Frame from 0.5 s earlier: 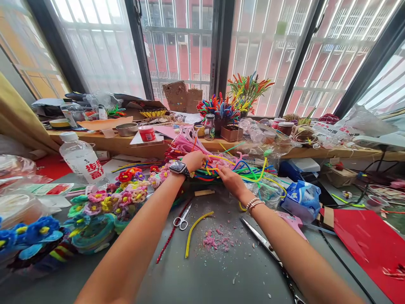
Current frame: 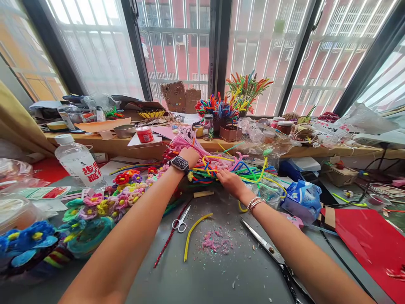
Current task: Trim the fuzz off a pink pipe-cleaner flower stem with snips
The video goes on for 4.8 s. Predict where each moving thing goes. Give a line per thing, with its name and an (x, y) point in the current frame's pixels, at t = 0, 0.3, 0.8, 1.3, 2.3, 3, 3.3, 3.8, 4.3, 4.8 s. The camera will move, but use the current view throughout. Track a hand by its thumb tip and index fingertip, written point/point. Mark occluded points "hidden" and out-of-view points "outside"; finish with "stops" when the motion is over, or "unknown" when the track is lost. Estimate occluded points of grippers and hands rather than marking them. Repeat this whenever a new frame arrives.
pink pipe cleaners: hidden hidden (185, 141) (180, 145) hidden (195, 135) (242, 181) (236, 206) (228, 204) (223, 208)
left hand: (196, 161)/(196, 163) (193, 154)/(193, 157) (187, 150)/(189, 152) (172, 152)/(176, 156) unknown
right hand: (220, 177)/(217, 178) (221, 177)/(217, 176) (222, 172)/(218, 170) (223, 172)/(218, 168) (227, 174)/(221, 170) (227, 169)/(222, 162) (226, 197)/(229, 182) (248, 207)/(244, 205) (268, 202)/(258, 204) (264, 212)/(253, 210)

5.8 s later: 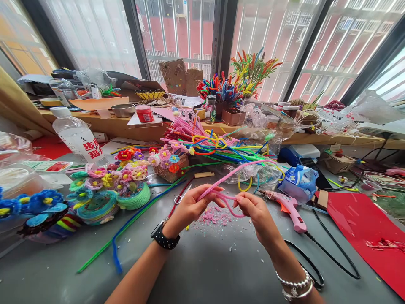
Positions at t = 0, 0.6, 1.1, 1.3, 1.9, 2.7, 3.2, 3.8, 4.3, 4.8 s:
pink pipe cleaners: (221, 191) (214, 191) (213, 190) (211, 188) (213, 189) (211, 192) (224, 199) (216, 193) (227, 190) (223, 193)
left hand: (218, 194)/(224, 191) (213, 189)/(215, 193) (211, 185)/(213, 184) (210, 186)/(206, 189) (208, 183)/(203, 190) (216, 190)/(215, 204) (226, 204)/(229, 219) (207, 183)/(204, 191) (222, 197)/(223, 206) (213, 190)/(213, 195)
right hand: (237, 197)/(236, 208) (230, 202)/(231, 223) (226, 203)/(229, 228) (226, 203)/(226, 228) (228, 204)/(233, 225) (228, 197)/(218, 204) (248, 189)/(241, 188) (259, 186)/(259, 184) (259, 185)/(257, 184) (275, 181)/(269, 181)

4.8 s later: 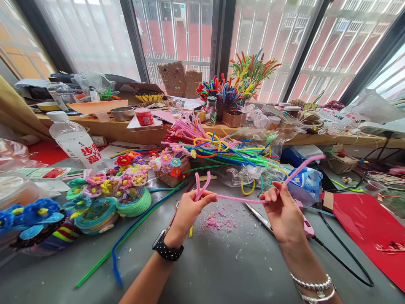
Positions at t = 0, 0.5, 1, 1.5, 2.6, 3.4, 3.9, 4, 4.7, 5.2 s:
pink pipe cleaners: (228, 198) (219, 196) (218, 195) (213, 194) (214, 196) (215, 192) (219, 200) (219, 203) (206, 186) (208, 184)
large black-handled scissors: (265, 221) (265, 221) (265, 221) (265, 221) (265, 221) (265, 221) (265, 221) (265, 221) (282, 241) (272, 227)
left hand: (218, 195)/(217, 200) (219, 196)/(217, 184) (214, 191)/(215, 192) (205, 189)/(207, 189) (212, 193)/(210, 203) (210, 192)/(210, 193) (215, 210)/(217, 210) (215, 212)/(216, 213) (202, 192)/(199, 194) (199, 191)/(197, 193)
right hand: (282, 184)/(276, 184) (250, 198)/(242, 190) (246, 200)/(239, 190) (228, 212)/(231, 222) (241, 200)/(247, 220) (250, 194)/(246, 190) (261, 191)/(260, 185) (261, 189)/(259, 184) (299, 274)/(303, 272) (285, 254)/(274, 257)

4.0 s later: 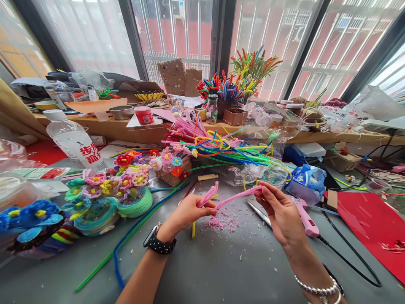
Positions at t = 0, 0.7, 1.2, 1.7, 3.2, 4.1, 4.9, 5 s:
pink pipe cleaners: (221, 202) (208, 185) (209, 183) (203, 180) (222, 194) (223, 194) (208, 188) (205, 186)
large black-handled scissors: (265, 218) (285, 240) (276, 226) (243, 199) (268, 191) (274, 196) (256, 211) (256, 210)
left hand: (217, 211)/(219, 213) (203, 191)/(200, 193) (201, 190)/(198, 192) (193, 190)/(194, 192) (211, 198)/(216, 198) (211, 198)/(215, 200) (200, 190)/(203, 189) (196, 189)/(200, 188)
right hand: (265, 187)/(262, 182) (303, 273)/(307, 271) (291, 254)/(278, 257) (292, 228)/(243, 229) (317, 216)/(266, 213) (309, 224)/(272, 229) (264, 227)/(261, 220) (264, 226)/(261, 220)

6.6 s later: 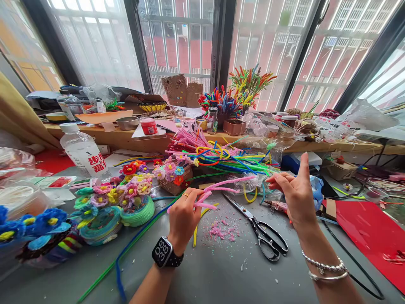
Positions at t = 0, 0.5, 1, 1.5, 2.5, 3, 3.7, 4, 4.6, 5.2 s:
pink pipe cleaners: (212, 191) (222, 194) (228, 204) (229, 206) (227, 206) (227, 208) (222, 209) (220, 209) (219, 208) (216, 206)
left hand: (201, 198)/(204, 195) (213, 199)/(212, 202) (220, 206)/(218, 211) (220, 206)/(218, 212) (223, 209)/(221, 211) (224, 210)/(222, 205) (224, 210)/(224, 204) (224, 210)/(226, 203) (217, 206)/(222, 206) (221, 205)/(220, 202)
right hand: (276, 172)/(307, 154) (239, 200)/(231, 197) (238, 202)/(235, 209) (246, 199)/(243, 200) (249, 198)/(246, 200) (249, 198)/(244, 199) (237, 209)/(236, 213) (234, 215)/(230, 221) (225, 222)/(222, 204) (229, 216)/(220, 211)

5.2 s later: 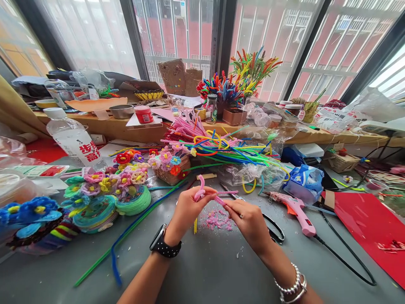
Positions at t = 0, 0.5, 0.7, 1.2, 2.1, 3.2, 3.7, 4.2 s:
pink pipe cleaners: (212, 197) (207, 196) (207, 196) (224, 221) (208, 192) (208, 197) (214, 206) (215, 203)
left hand: (217, 196)/(217, 192) (221, 199)/(219, 203) (218, 193)/(217, 202) (232, 230)/(226, 240) (205, 190)/(202, 200) (221, 201)/(213, 211) (229, 210)/(220, 220) (230, 211)/(224, 224)
right hand: (225, 207)/(216, 201) (220, 209)/(215, 206) (221, 207)/(217, 216) (226, 205)/(223, 212) (237, 195)/(232, 194) (229, 198)/(227, 201) (228, 195)/(226, 199) (230, 194)/(227, 194)

